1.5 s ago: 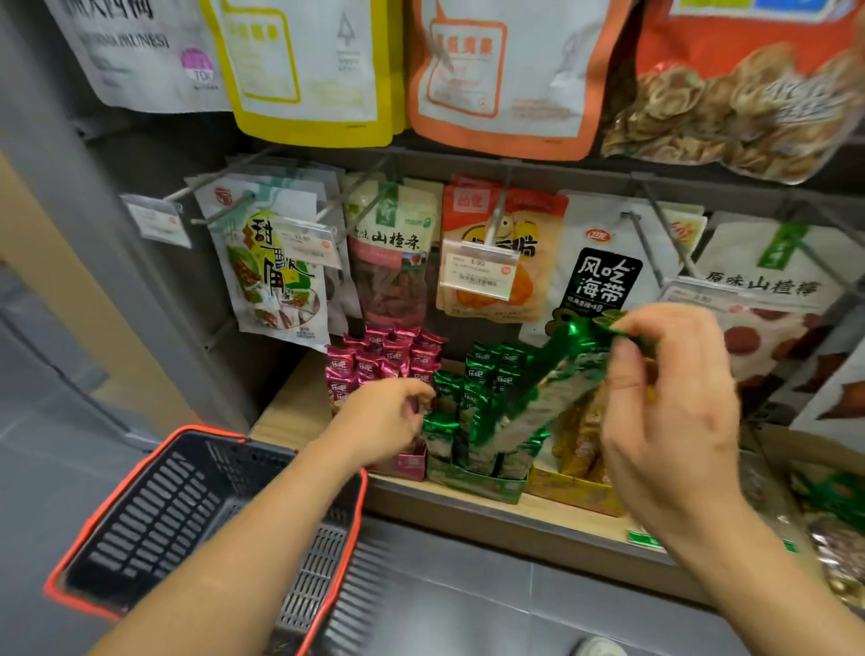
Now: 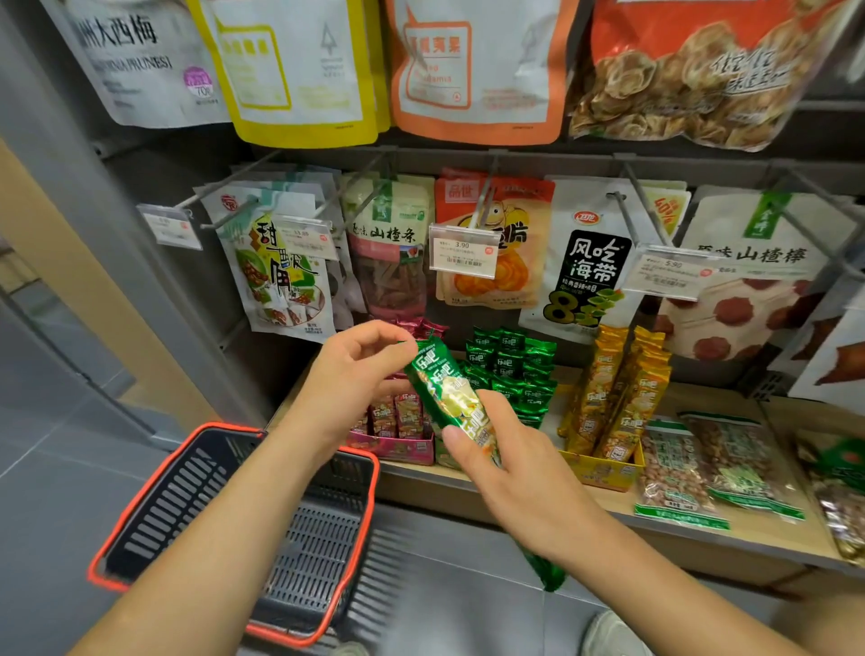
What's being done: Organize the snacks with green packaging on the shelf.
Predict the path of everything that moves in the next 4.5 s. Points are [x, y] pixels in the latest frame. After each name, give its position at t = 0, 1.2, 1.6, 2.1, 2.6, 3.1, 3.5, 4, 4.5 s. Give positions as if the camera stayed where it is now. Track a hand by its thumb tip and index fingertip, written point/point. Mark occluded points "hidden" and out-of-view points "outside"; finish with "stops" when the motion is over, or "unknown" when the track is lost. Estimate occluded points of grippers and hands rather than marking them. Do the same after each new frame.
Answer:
green snack stick pack: [476, 440] [423, 407] [423, 406] [428, 398] [455, 483] [507, 404] [509, 383] [474, 415] [463, 437]
left hand: [418, 345]/[422, 347] [380, 329]/[396, 339] [387, 327]/[400, 334] [423, 353]/[429, 361] [498, 452]/[475, 377] [480, 473]/[481, 439] [421, 423]/[421, 388] [361, 330]/[401, 356] [373, 365]/[384, 356]
right hand: [445, 431]/[454, 412] [425, 459]/[433, 387] [438, 448]/[437, 406] [447, 435]/[443, 394] [459, 417]/[463, 396] [554, 340]/[556, 327] [587, 347]/[588, 315] [527, 396]/[505, 438] [485, 495]/[495, 450]

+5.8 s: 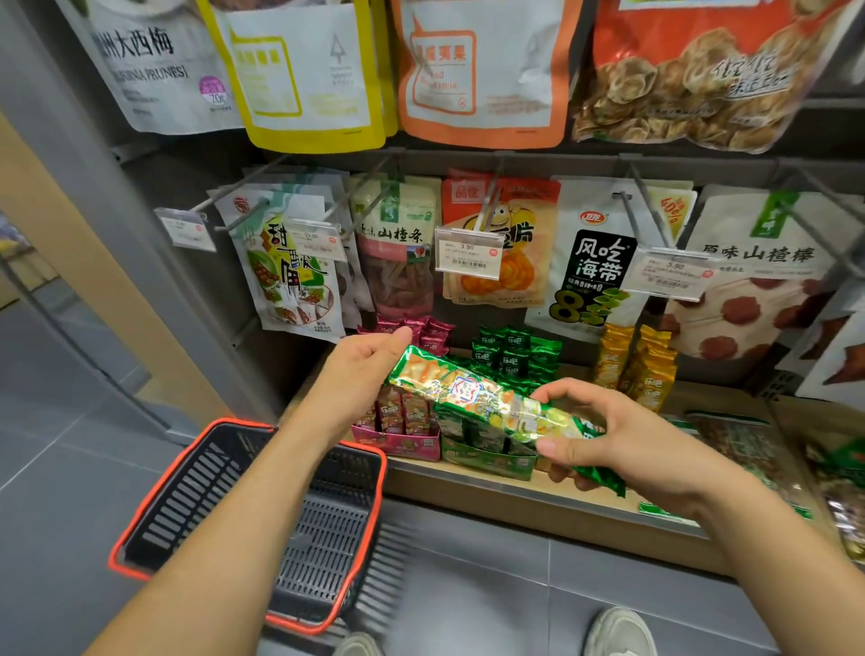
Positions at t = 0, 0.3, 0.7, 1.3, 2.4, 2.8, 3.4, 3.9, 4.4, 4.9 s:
green snack stick pack: [500, 408] [526, 365] [520, 352] [465, 371] [455, 367] hidden hidden hidden hidden hidden
green snack stick pack: hidden hidden hidden hidden hidden [455, 362] [533, 401] [514, 466] [522, 466] [550, 491]
left hand: [412, 329]/[385, 377] [417, 335]/[404, 369] [451, 390]/[444, 354] [439, 412]/[452, 394] [483, 420]/[465, 381] [436, 416]/[459, 373] [438, 393]/[455, 362] [515, 373]/[533, 398] [505, 389]/[500, 347] [493, 397]/[481, 381]
right hand: [534, 449]/[526, 407] [581, 358]/[589, 340] [553, 361]/[551, 313] [467, 362]/[466, 328] [451, 364]/[449, 349] [456, 343]/[456, 344] [582, 317]/[562, 312] [539, 372]/[528, 366] [518, 350]/[474, 364] [506, 363]/[481, 445]

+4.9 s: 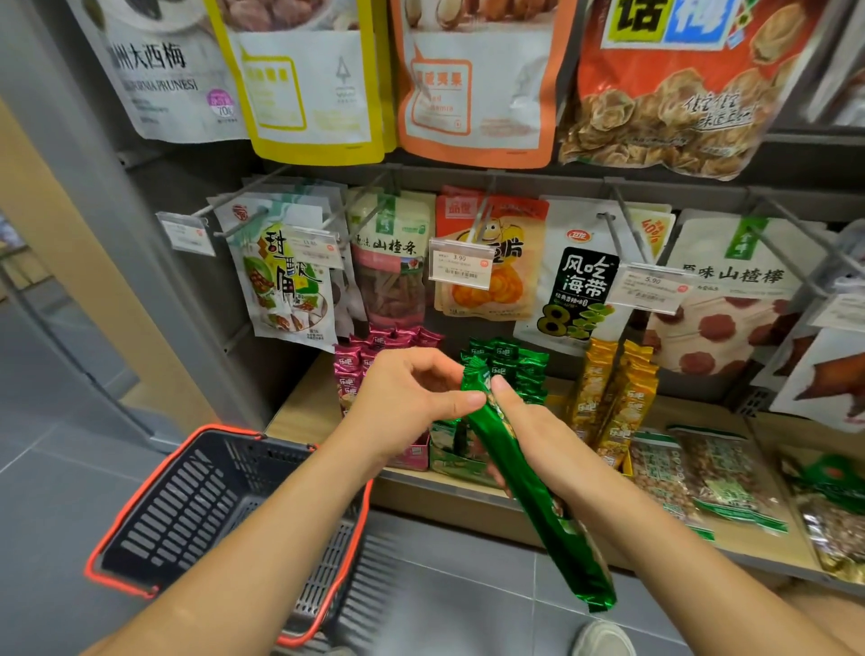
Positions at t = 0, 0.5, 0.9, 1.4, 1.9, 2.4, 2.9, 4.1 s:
green snack stick pack: [535, 492] [537, 478] [526, 445] [477, 423] [461, 415] [455, 411] [486, 463] [521, 392]
left hand: [482, 401]/[471, 385] [454, 374]/[462, 369] [473, 368]/[479, 356] [394, 318]/[417, 329] [391, 323]/[409, 327] [435, 339]/[440, 354] [520, 438]/[510, 409] [405, 378]/[414, 358]
right hand: [495, 369]/[470, 449] [482, 389]/[461, 394] [477, 411]/[487, 400] [469, 458]/[464, 386] [479, 423]/[460, 421] [469, 428]/[464, 413] [482, 394]/[485, 386] [597, 391]/[585, 379]

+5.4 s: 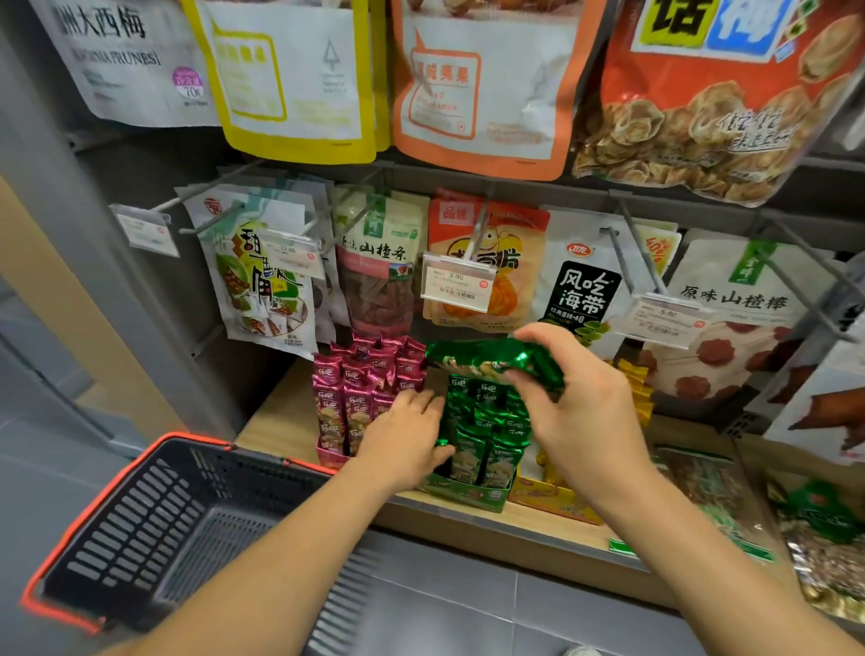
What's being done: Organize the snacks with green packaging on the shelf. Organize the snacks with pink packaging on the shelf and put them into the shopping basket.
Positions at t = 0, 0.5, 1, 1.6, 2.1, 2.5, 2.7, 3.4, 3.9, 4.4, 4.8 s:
green snack stick pack: [495, 361] [442, 365] [434, 403] hidden hidden hidden hidden hidden hidden hidden hidden
pink snack stick pack: hidden hidden hidden hidden [393, 431] [387, 411] [400, 430] [418, 421] [411, 427] [428, 425] [440, 505]
left hand: [455, 442]/[440, 389] [406, 441]/[441, 396] [410, 457]/[425, 425] [407, 422]/[439, 380] [390, 405]/[403, 394] [346, 327]/[351, 328] [331, 323]/[343, 340] [388, 334]/[392, 359] [363, 330]/[372, 330] [416, 357]/[425, 368] [491, 455]/[478, 436]
right hand: [507, 375]/[511, 329] [441, 342]/[437, 305] [428, 388]/[432, 384] [444, 421]/[442, 391] [431, 450]/[418, 421] [358, 417]/[365, 382] [358, 424]/[368, 417] [413, 456]/[414, 431] [423, 438]/[410, 412] [442, 422]/[444, 426] [456, 407]/[449, 393]

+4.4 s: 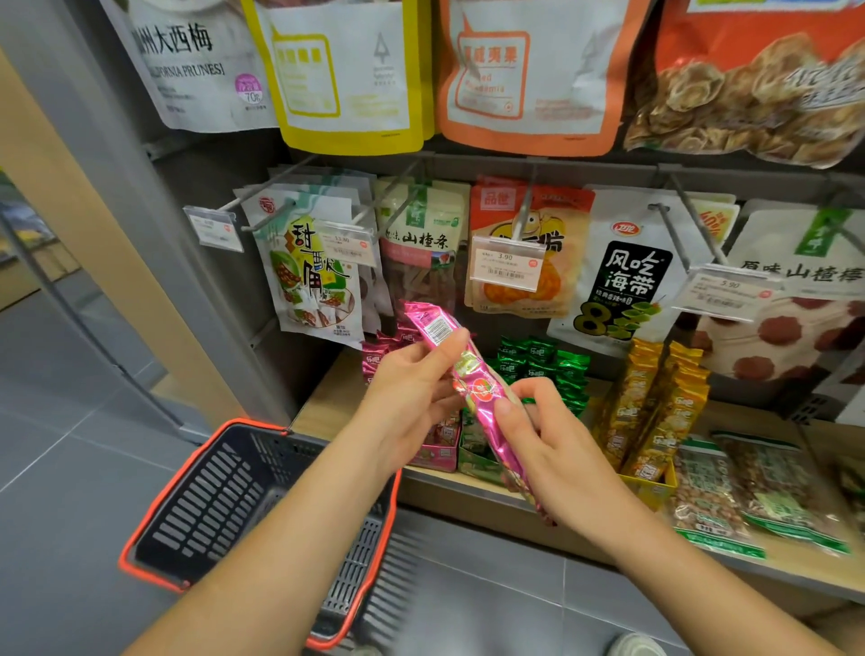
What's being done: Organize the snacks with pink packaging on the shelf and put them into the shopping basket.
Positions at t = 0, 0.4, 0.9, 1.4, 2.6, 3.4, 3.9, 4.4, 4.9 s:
pink snack stick pack: [480, 402] [496, 477] [560, 386] [518, 367] [457, 441] [434, 402] hidden hidden hidden
pink snack stick pack: hidden hidden hidden hidden hidden hidden [452, 355] [451, 354] [496, 350]
left hand: [467, 336]/[474, 348] [544, 430]/[529, 413] [510, 442]/[505, 425] [448, 404]/[444, 358] [478, 418]/[471, 371] [436, 385]/[441, 357] [439, 417]/[458, 387] [438, 417]/[450, 391] [395, 366]/[421, 376]
right hand: [495, 397]/[496, 402] [510, 381]/[500, 371] [635, 319]/[615, 335] [604, 359]/[597, 344] [495, 371]/[474, 354] [484, 406]/[467, 381] [455, 358]/[453, 351] [458, 353]/[460, 338] [538, 354]/[527, 333]

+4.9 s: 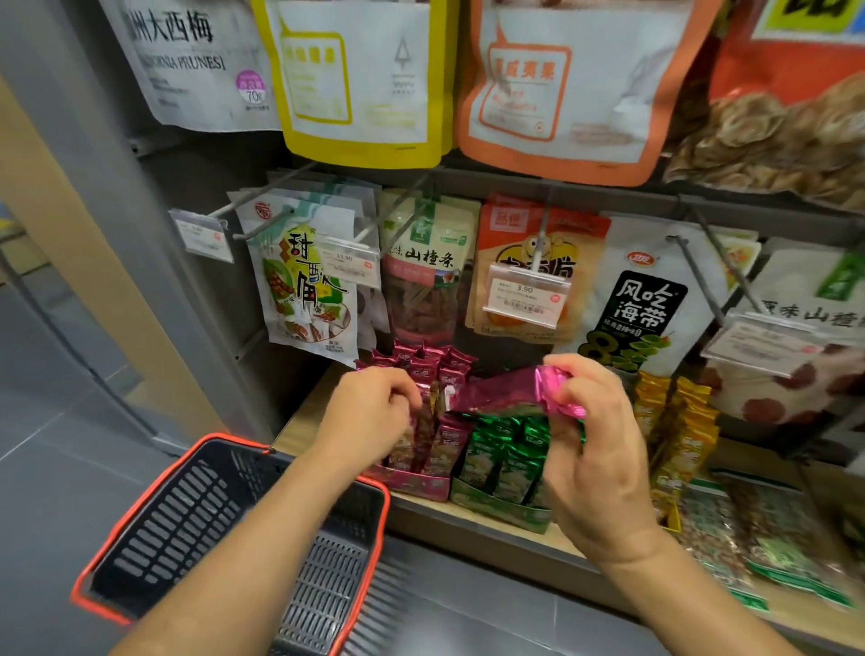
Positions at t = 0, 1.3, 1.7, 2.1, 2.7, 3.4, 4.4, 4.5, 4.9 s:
pink snack stick pack: [511, 392] [514, 523] [514, 493] [508, 492] [450, 431] [430, 408] [446, 400] [445, 399] [412, 440]
left hand: [393, 394]/[420, 407] [551, 489]/[541, 474] [510, 445]/[507, 406] [443, 375]/[455, 354] [372, 325]/[385, 336] [340, 319]/[359, 322] [353, 338]/[346, 331] [354, 338]/[348, 325] [381, 350]/[377, 339]
right hand: [557, 399]/[546, 376] [571, 408]/[543, 390] [507, 461]/[470, 428] [496, 473]/[485, 491] [478, 532]/[485, 437] [512, 489]/[488, 467] [550, 453]/[553, 444] [546, 454]/[549, 456] [498, 536]/[503, 546]

